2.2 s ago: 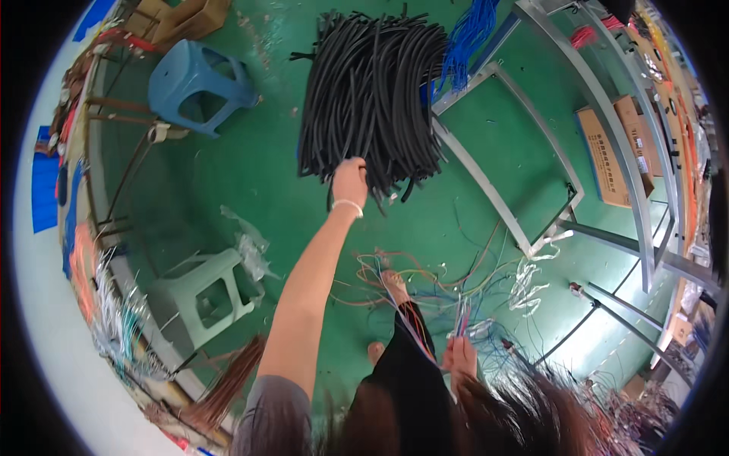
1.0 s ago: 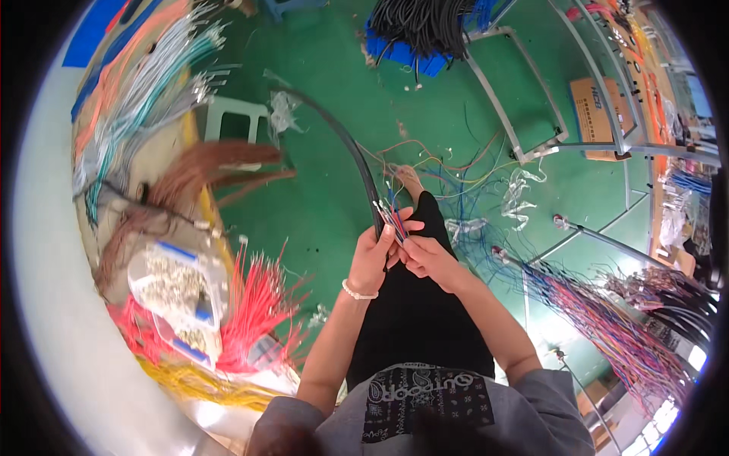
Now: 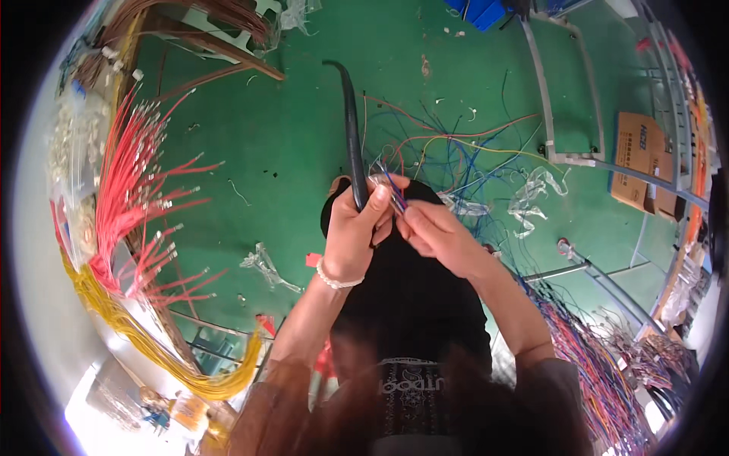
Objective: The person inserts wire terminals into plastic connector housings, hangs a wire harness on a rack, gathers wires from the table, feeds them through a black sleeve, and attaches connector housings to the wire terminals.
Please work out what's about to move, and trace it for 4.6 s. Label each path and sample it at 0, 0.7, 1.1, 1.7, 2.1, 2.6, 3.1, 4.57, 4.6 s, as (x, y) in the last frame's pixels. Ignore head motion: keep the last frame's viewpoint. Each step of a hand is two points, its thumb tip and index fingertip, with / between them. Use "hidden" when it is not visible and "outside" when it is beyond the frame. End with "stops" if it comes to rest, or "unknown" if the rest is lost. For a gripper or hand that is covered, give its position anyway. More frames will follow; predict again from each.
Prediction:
black sleeve tube: (351, 120) (309, 324) (290, 348) (269, 355) (293, 343) (296, 340) (283, 346) (268, 399) (270, 400)
multicolored wire bundle: (395, 198) (404, 374) (386, 387) (380, 379) (379, 383) stops
left hand: (385, 185)/(401, 186) (322, 321)/(338, 325) (306, 347)/(324, 353) (289, 358)/(307, 347) (306, 347)/(330, 342) (315, 346)/(344, 340) (297, 351)/(319, 344) (298, 408)/(288, 383) (299, 408)/(290, 384)
right hand: (408, 209)/(403, 228) (421, 378)/(430, 387) (403, 389)/(413, 399) (388, 394)/(392, 386) (389, 396)/(386, 386) (389, 397)/(374, 382) (385, 392)/(376, 383) (378, 391)/(370, 386) (377, 391)/(370, 386)

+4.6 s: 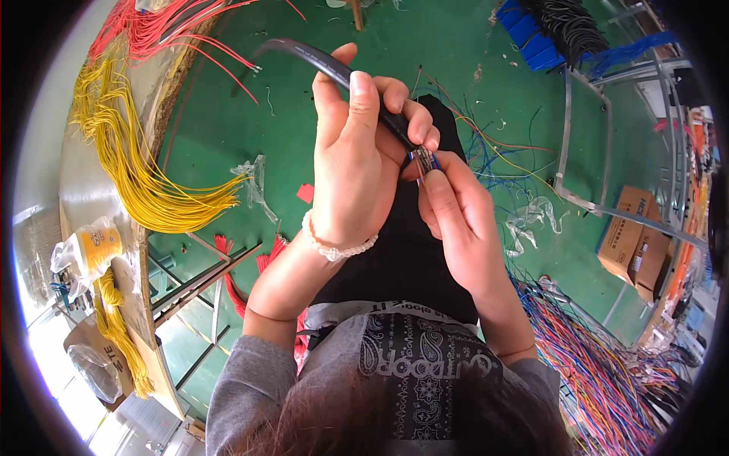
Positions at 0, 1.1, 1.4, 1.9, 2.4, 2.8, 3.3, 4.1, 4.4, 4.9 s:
black sleeve tube: (319, 58) (338, 51) (342, 56) (339, 72) (327, 85) (286, 82) (264, 87) (230, 133) (234, 132) (243, 127)
multicolored wire bundle: (427, 166) (419, 165) (415, 174) (429, 165) (429, 160) (393, 142) (358, 97) (289, 113) (286, 114) (300, 105)
left hand: (358, 75)/(368, 50) (386, 85)/(393, 60) (397, 96)/(401, 74) (400, 104)/(402, 102) (381, 108)/(390, 107) (318, 77)/(326, 82) (290, 72)/(299, 75) (243, 117)/(247, 118) (261, 109)/(269, 111) (264, 104)/(276, 104)
right hand: (427, 176)/(415, 172) (427, 166)/(413, 195) (429, 166)/(414, 200) (433, 167)/(418, 187) (427, 167)/(446, 160) (406, 157)/(409, 146) (378, 109)/(380, 102) (308, 109)/(314, 106) (287, 117)/(295, 110) (305, 104)/(304, 102)

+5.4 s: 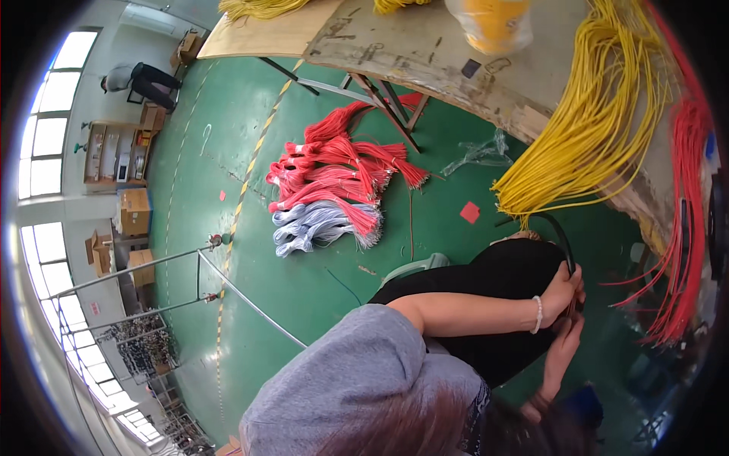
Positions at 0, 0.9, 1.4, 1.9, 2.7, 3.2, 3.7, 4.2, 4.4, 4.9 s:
black sleeve tube: (562, 234) (553, 238) (549, 242) (548, 240) (546, 242) (558, 257) (537, 292) (504, 341) (488, 382) hidden
multicolored wire bundle: (572, 310) (563, 302) (558, 307) (552, 312) (547, 312) (486, 204) (484, 228) (477, 240) (481, 284) (529, 308)
left hand: (581, 268)/(581, 275) (570, 261)/(570, 267) (566, 270)/(566, 276) (563, 266)/(562, 275) (560, 269)/(559, 274) (558, 315)/(557, 316) (508, 372)/(525, 368) (493, 278)/(498, 291) (489, 344)/(489, 359) (495, 371)/(502, 367)
right hand: (574, 317)/(573, 309) (562, 305)/(561, 300) (558, 302)/(559, 296) (552, 319)/(558, 305) (544, 326)/(547, 317) (540, 339)/(541, 331) (549, 332)/(536, 332) (516, 397)/(518, 389) (511, 331)/(508, 315) (531, 356)/(503, 352)

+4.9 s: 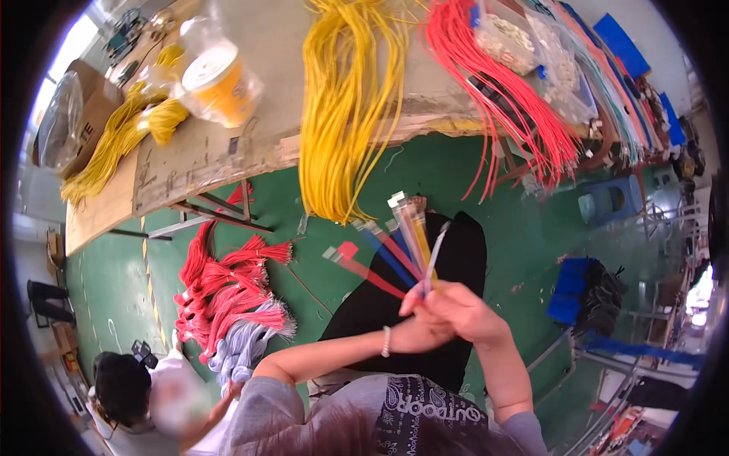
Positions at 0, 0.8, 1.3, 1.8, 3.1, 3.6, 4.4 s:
multicolored wire bundle: (410, 264) (519, 246) (585, 267) outside (576, 250) stops
left hand: (449, 327)/(454, 319) (436, 222)/(434, 230) (529, 319)/(520, 327) (525, 349)/(513, 357) (548, 81)/(551, 80) (553, 92)/(550, 80) (555, 43)/(568, 54)
right hand: (425, 291)/(406, 309) (529, 260)/(514, 269) (563, 279)/(550, 276) outside (569, 261)/(557, 262) stops

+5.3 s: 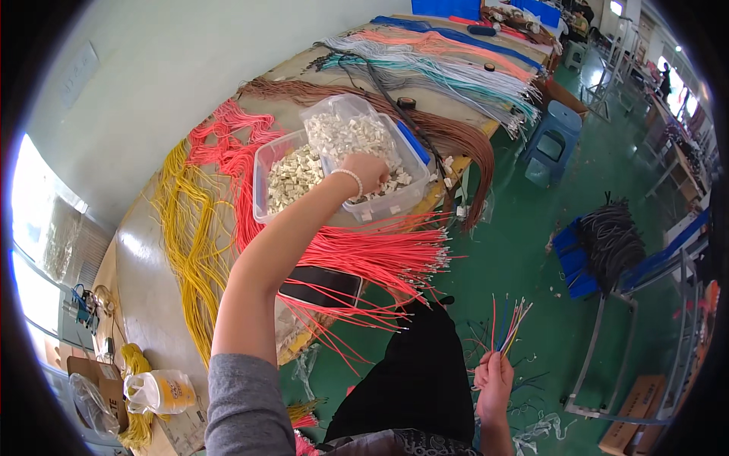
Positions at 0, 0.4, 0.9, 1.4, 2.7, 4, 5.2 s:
multicolored wire bundle: (505, 334) (484, 339) (462, 390) (451, 412) (477, 395) (483, 417) (481, 426)
white connector housing: hidden hidden hidden hidden hidden (408, 382) (415, 396)
left hand: (376, 186)/(382, 180) (343, 143)/(346, 150) (405, 367)/(418, 368) (435, 403)/(436, 401) (395, 386)/(395, 361) (412, 381)/(424, 371) (408, 387)/(410, 403)
right hand: (499, 352)/(484, 363) (477, 362)/(462, 369) (465, 408)/(448, 422) (435, 430)/(451, 416) (442, 407)/(440, 409) (442, 417)/(446, 416) (442, 420)/(449, 419)

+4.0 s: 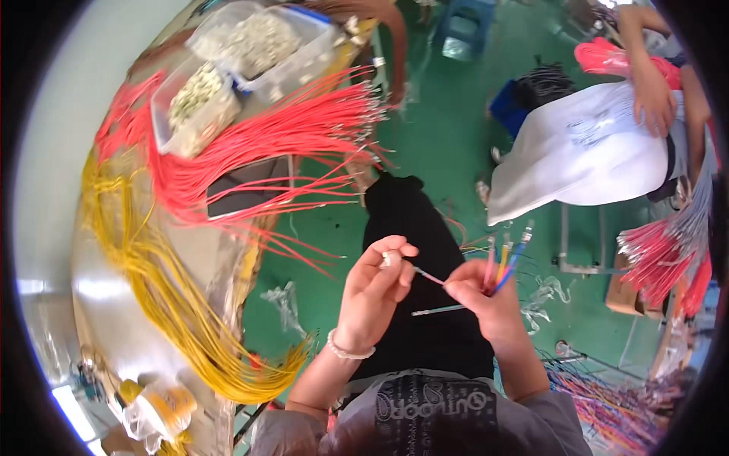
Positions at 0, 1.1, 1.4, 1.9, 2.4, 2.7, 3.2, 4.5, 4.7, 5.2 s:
multicolored wire bundle: (497, 274) (500, 284) (500, 287) (497, 296) (490, 287) (481, 282) (478, 278) (483, 284) stops
white connector housing: (387, 260) (403, 272) (407, 275) (413, 276) (417, 278) (415, 272) (398, 253) (414, 246) (411, 253) (415, 256)
white connector housing: hidden hidden hidden hidden hidden hidden hidden (392, 280) (387, 285) (380, 299)
left hand: (392, 257)/(400, 240) (389, 260)/(401, 283) (394, 262)/(404, 280) (403, 265)/(401, 286) (412, 268)/(409, 289) (402, 261)/(410, 278) (384, 274)/(380, 264) (401, 282)/(407, 256) (403, 284)/(402, 262) (417, 300)/(408, 277)
right hand: (448, 290)/(452, 287) (450, 293)/(457, 288) (451, 292)/(458, 286) (452, 294)/(462, 289) (441, 294)/(444, 285) (436, 289)/(442, 280) (442, 278)/(450, 277) (440, 295)/(444, 293) (441, 303)/(446, 299) (443, 296)/(450, 290)

